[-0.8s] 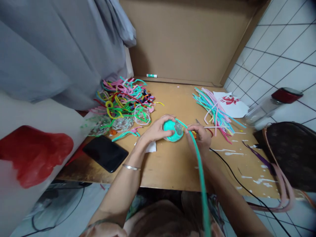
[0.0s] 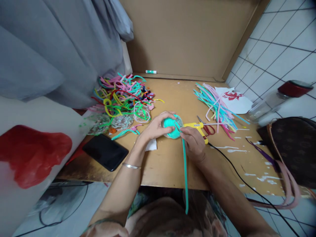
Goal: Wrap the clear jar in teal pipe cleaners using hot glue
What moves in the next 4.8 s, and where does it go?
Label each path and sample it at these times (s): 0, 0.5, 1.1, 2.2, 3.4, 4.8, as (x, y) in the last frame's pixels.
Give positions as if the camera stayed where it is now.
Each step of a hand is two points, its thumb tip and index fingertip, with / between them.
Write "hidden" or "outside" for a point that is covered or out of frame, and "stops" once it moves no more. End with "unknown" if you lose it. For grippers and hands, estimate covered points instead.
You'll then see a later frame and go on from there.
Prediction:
long teal pipe cleaner: (186, 166) (184, 165) (183, 167) (188, 170) (188, 169) (195, 170)
left hand: (174, 129)/(176, 121) (174, 129)/(176, 121) (173, 120)/(175, 120) (174, 121)/(174, 120) (175, 124)/(174, 120) (176, 124)/(175, 121)

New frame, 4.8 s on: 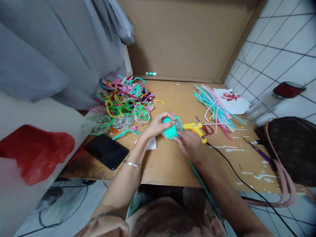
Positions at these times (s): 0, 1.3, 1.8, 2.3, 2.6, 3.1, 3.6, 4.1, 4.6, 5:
long teal pipe cleaner: (194, 168) (190, 165) (189, 164) (189, 163) (188, 163) (189, 163) (189, 163) (190, 164) stops
left hand: (175, 124)/(174, 121) (175, 125)/(174, 121) (174, 125)/(174, 121) (175, 125)/(172, 115) (175, 124)/(172, 115) (175, 124)/(172, 115) (175, 124)/(174, 120) (174, 124)/(173, 122) stops
right hand: (176, 138)/(175, 135) (174, 128)/(173, 123) (177, 123)/(176, 118) (181, 123)/(177, 115) (179, 124)/(174, 119) (182, 124)/(175, 118) (185, 123)/(177, 120) (177, 134)/(177, 131) (175, 135)/(173, 132) (175, 134)/(172, 131)

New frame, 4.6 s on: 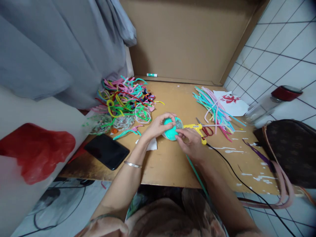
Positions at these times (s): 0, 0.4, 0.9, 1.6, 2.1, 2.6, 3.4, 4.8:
clear jar partly wrapped in teal: (172, 129) (172, 129) (172, 129) (173, 128) (174, 128) (172, 128) (166, 122) (166, 118)
long teal pipe cleaner: (192, 166) (193, 166) (193, 167) (193, 168) (192, 167) (179, 160) (112, 153) (118, 135)
yellow hot glue gun: (197, 128) (197, 128) (197, 128) (197, 128) (197, 128) (197, 128) (192, 133) (208, 125)
left hand: (175, 125)/(174, 123) (175, 124)/(174, 124) (176, 123)/(175, 124) (174, 134)/(176, 124) (179, 141)/(176, 122) (172, 138)/(172, 120) (160, 127)/(168, 110) (159, 112)/(166, 108)
right hand: (176, 135)/(174, 133) (176, 135)/(173, 131) (177, 134)/(173, 131) (177, 133)/(173, 130) (178, 133)/(173, 128) (184, 125)/(181, 121) (200, 141)/(197, 135) (183, 122)/(179, 114)

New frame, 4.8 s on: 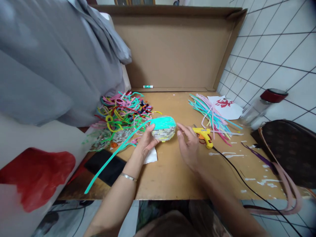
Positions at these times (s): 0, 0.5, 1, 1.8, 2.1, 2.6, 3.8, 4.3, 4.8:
clear jar partly wrapped in teal: (163, 128) (170, 136) (169, 142) stops
long teal pipe cleaner: (118, 151) (167, 170) (165, 172) (172, 174) (184, 174) (189, 173) (201, 182) (199, 181) (196, 177)
left hand: (156, 124)/(163, 119) (171, 144)/(167, 127) (167, 151)/(172, 132) (168, 152)/(173, 133) stops
right hand: (180, 132)/(175, 124) (188, 132)/(185, 127) (180, 133)/(179, 134) (170, 149)/(170, 141) (174, 145)/(171, 140) (174, 144)/(173, 141) (174, 144)/(168, 143) stops

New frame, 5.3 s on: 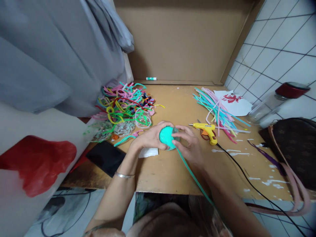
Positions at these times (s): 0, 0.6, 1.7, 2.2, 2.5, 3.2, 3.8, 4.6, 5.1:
long teal pipe cleaner: (191, 172) (187, 168) (185, 169) (185, 169) (185, 169) (185, 169) (185, 168) (188, 174) (188, 173)
right hand: (174, 140)/(171, 137) (183, 131)/(177, 125) (185, 129)/(177, 125) (185, 130)/(175, 127) (184, 130)/(174, 127) (180, 133)/(173, 127) (181, 132)/(174, 128) (176, 134)/(176, 134) (176, 133)/(178, 132)

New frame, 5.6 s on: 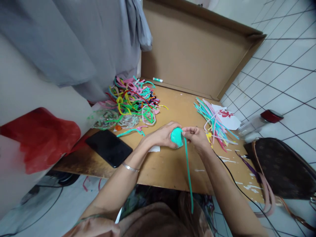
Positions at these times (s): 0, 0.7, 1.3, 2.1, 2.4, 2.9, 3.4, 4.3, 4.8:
long teal pipe cleaner: (189, 170) (188, 171) (188, 170) (178, 169) (179, 168) (184, 169) (182, 169) (185, 170) (194, 171)
yellow hot glue gun: (208, 137) (208, 137) (208, 137) (202, 134) (209, 137) stops

